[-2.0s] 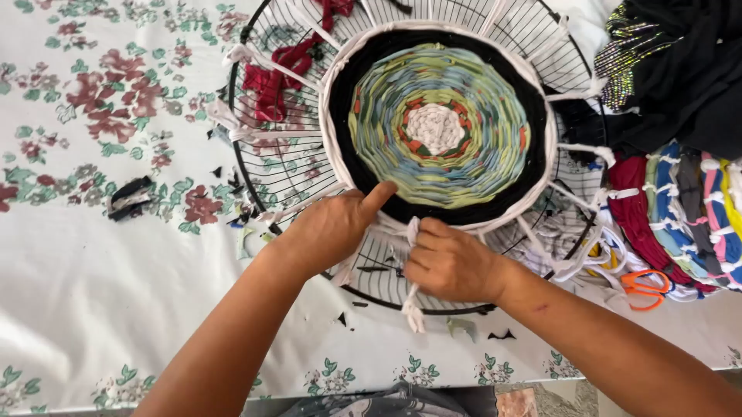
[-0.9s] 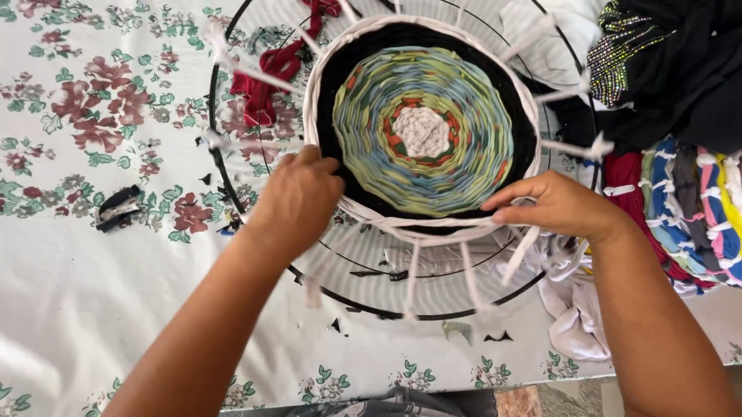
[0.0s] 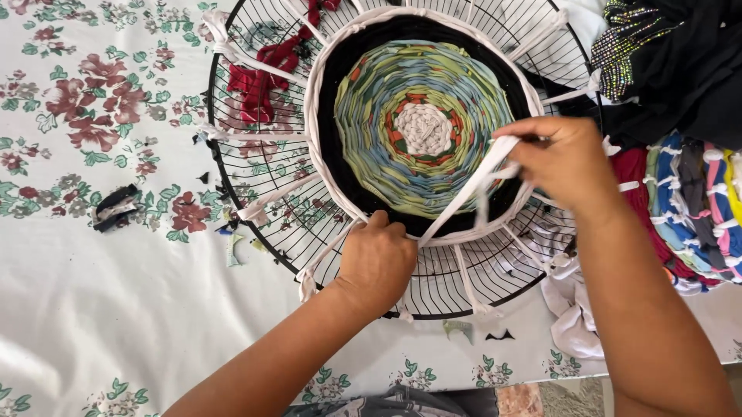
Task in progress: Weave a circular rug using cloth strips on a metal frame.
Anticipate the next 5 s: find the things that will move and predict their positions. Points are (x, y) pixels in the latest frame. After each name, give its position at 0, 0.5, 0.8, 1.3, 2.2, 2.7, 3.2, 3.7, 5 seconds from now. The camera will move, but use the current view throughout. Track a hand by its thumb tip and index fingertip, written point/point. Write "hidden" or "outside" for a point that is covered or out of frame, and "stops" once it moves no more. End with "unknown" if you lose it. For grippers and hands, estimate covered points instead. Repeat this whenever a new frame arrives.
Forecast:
white cloth strip: (487, 168) (402, 230) (398, 238) (486, 220) (470, 193) (426, 213) (422, 238) (444, 235) (445, 180)
left hand: (394, 259)/(393, 258) (368, 242)/(370, 246) (361, 238)/(367, 236) (329, 212)/(354, 197) (405, 266)/(424, 252) (407, 280)/(399, 277) (382, 264)/(393, 254) (369, 258)/(388, 244) (457, 172)/(447, 150)
right hand: (503, 146)/(497, 134) (436, 272)/(419, 263) (437, 261)/(425, 253) (499, 192)/(501, 185) (485, 182)/(482, 175) (446, 201)/(443, 197) (446, 286)/(427, 277) (450, 270)/(447, 255) (464, 178)/(462, 153)

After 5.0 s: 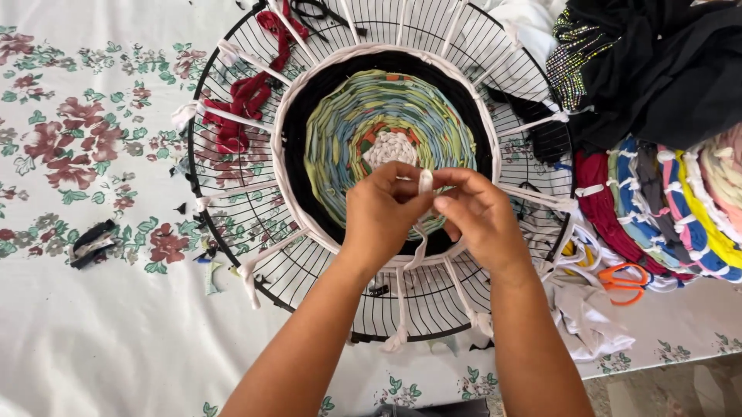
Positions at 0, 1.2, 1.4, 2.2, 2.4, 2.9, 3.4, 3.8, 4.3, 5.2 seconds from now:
white cloth strip: (423, 203) (429, 232) (425, 237) (418, 256) (412, 253) (419, 243) (414, 246) (421, 251) (436, 228) (428, 217)
left hand: (433, 194)/(423, 174) (423, 226)/(423, 218) (418, 219)/(420, 218) (427, 234)/(431, 251) (428, 231)/(432, 241) (427, 217)/(434, 227) (424, 222)/(429, 221) (426, 219)/(433, 222) (428, 219)/(437, 227) (421, 220)/(416, 210)
right hand: (441, 200)/(438, 175) (442, 232)/(445, 230) (440, 233)/(443, 227) (440, 243)/(445, 240) (443, 248)/(448, 242) (442, 239)/(443, 223) (439, 222)/(441, 202) (440, 229)/(441, 199) (445, 234)/(449, 206) (436, 229)/(445, 198)

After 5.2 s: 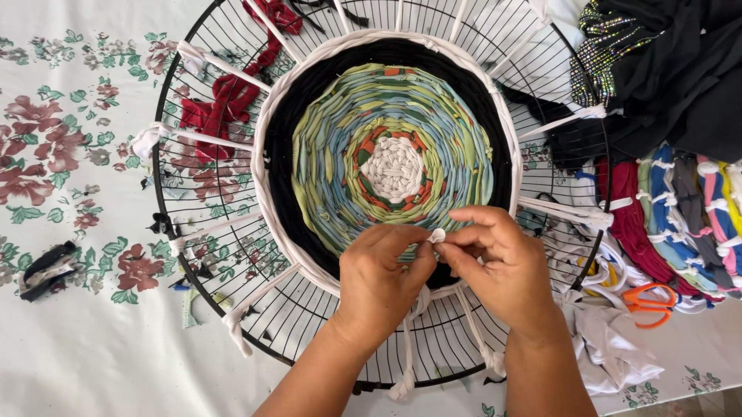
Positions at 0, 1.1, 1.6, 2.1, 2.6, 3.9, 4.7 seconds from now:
white cloth strip: (436, 237) (453, 251) (476, 256) (477, 255) (459, 237) (423, 250) (428, 274)
white cloth strip: hidden hidden hidden hidden (632, 190) (437, 221) (442, 219)
left hand: (427, 242)/(421, 229) (454, 261)/(452, 262) (474, 260)/(468, 264) (475, 259)/(470, 262) (460, 244)/(459, 248) (416, 216)/(422, 214) (428, 234)/(427, 220)
right hand: (444, 250)/(456, 214) (466, 262)/(469, 250) (590, 231)/(595, 220) (585, 203)/(573, 204) (638, 199)/(641, 201) (439, 228)/(439, 219) (439, 227)/(438, 215)

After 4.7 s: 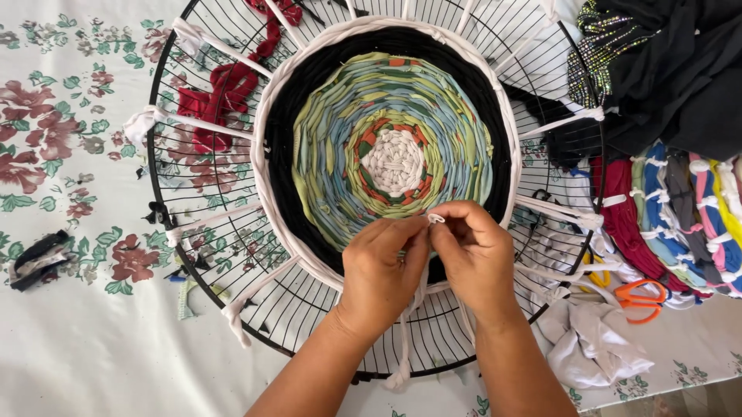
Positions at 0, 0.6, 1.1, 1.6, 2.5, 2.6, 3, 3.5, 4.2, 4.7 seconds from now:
white cloth strip: (422, 272) (435, 270) (437, 280) (434, 269) (423, 266) (425, 266) (431, 265) (443, 233) (431, 283) (426, 267)
white cloth strip: (437, 218) (437, 246) (444, 266) (446, 237) (431, 238) (432, 236) (439, 233) (451, 231) (442, 258) (433, 256)
left hand: (423, 231)/(422, 218) (422, 242)/(418, 238) (423, 240)/(425, 248) (431, 241)/(434, 239) (414, 225)/(422, 232) (418, 230)/(424, 235) (422, 233)/(431, 240) (428, 247)/(435, 233) (426, 256)/(425, 245) (401, 213)/(408, 207)
right hand: (434, 225)/(434, 213) (441, 250)/(439, 240) (449, 271)/(453, 264) (449, 244)/(450, 235) (439, 248)/(440, 240) (436, 245)/(437, 238) (443, 248)/(441, 235) (446, 237)/(444, 227) (443, 258)/(448, 249) (436, 265)/(435, 252)

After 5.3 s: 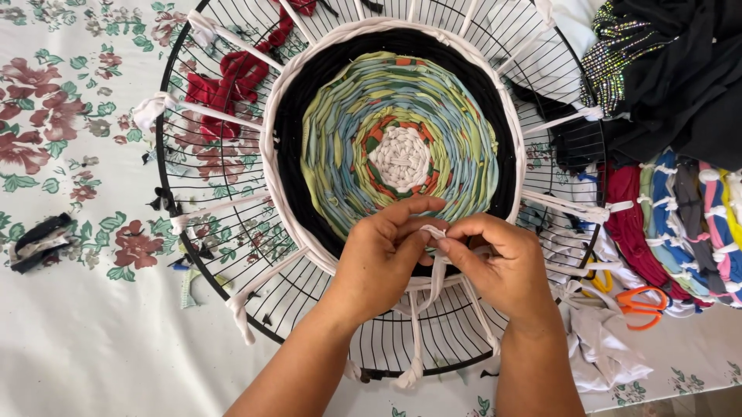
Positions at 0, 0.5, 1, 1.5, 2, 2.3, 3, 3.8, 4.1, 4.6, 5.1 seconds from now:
white cloth strip: (438, 266) (438, 264) (437, 262) (441, 265) (441, 263) (446, 261) (440, 264) (436, 265) (436, 265) (435, 263) (404, 281)
white cloth strip: (436, 234) (438, 223) (438, 226) (443, 230) (441, 229) (443, 226) (449, 224) (441, 232) (438, 233) (415, 234) (430, 251)
left hand: (427, 234)/(441, 204) (429, 230)/(434, 230) (429, 234)/(436, 231) (441, 238)/(438, 243) (428, 234)/(438, 237) (443, 241)/(443, 236) (442, 241)/(439, 230) (432, 235)/(437, 236) (429, 233)/(437, 237) (399, 216)/(416, 224) (379, 177)/(382, 194)
right hand: (445, 242)/(451, 236) (441, 247)/(447, 240) (445, 244)/(449, 232) (451, 242)/(451, 237) (456, 241)/(453, 237) (457, 237)/(456, 233) (459, 238)/(455, 231) (451, 243)/(448, 238) (447, 241)/(450, 242) (454, 222)/(458, 234) (460, 227)/(461, 235)

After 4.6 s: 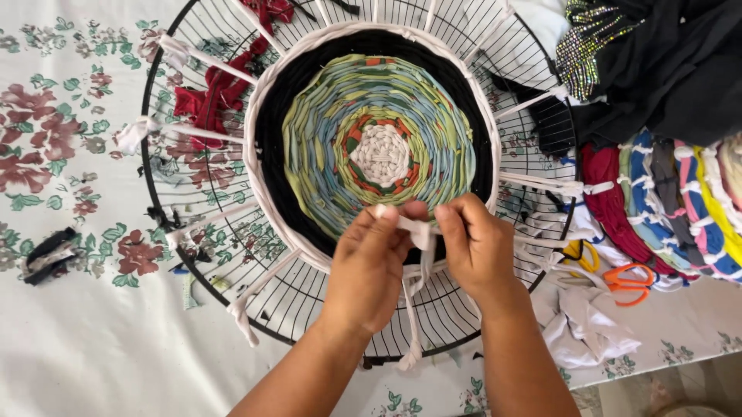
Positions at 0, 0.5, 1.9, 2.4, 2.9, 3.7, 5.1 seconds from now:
white cloth strip: (425, 249) (396, 267) (370, 253) (341, 249) (353, 251) (368, 247) (374, 250)
white cloth strip: (406, 222) (421, 238) (400, 158) (417, 151) (391, 166) (383, 184) (411, 194)
left hand: (388, 207)/(405, 213) (366, 170)/(370, 187) (393, 102)/(383, 106) (327, 129)/(314, 130) (385, 134)/(372, 134) (382, 145)/(390, 145) (410, 168)/(413, 160)
right hand: (442, 209)/(448, 221) (449, 214)/(452, 221) (418, 105)/(440, 139) (507, 99)/(494, 133) (429, 126)/(414, 135) (399, 157)/(400, 144) (425, 175)/(427, 167)

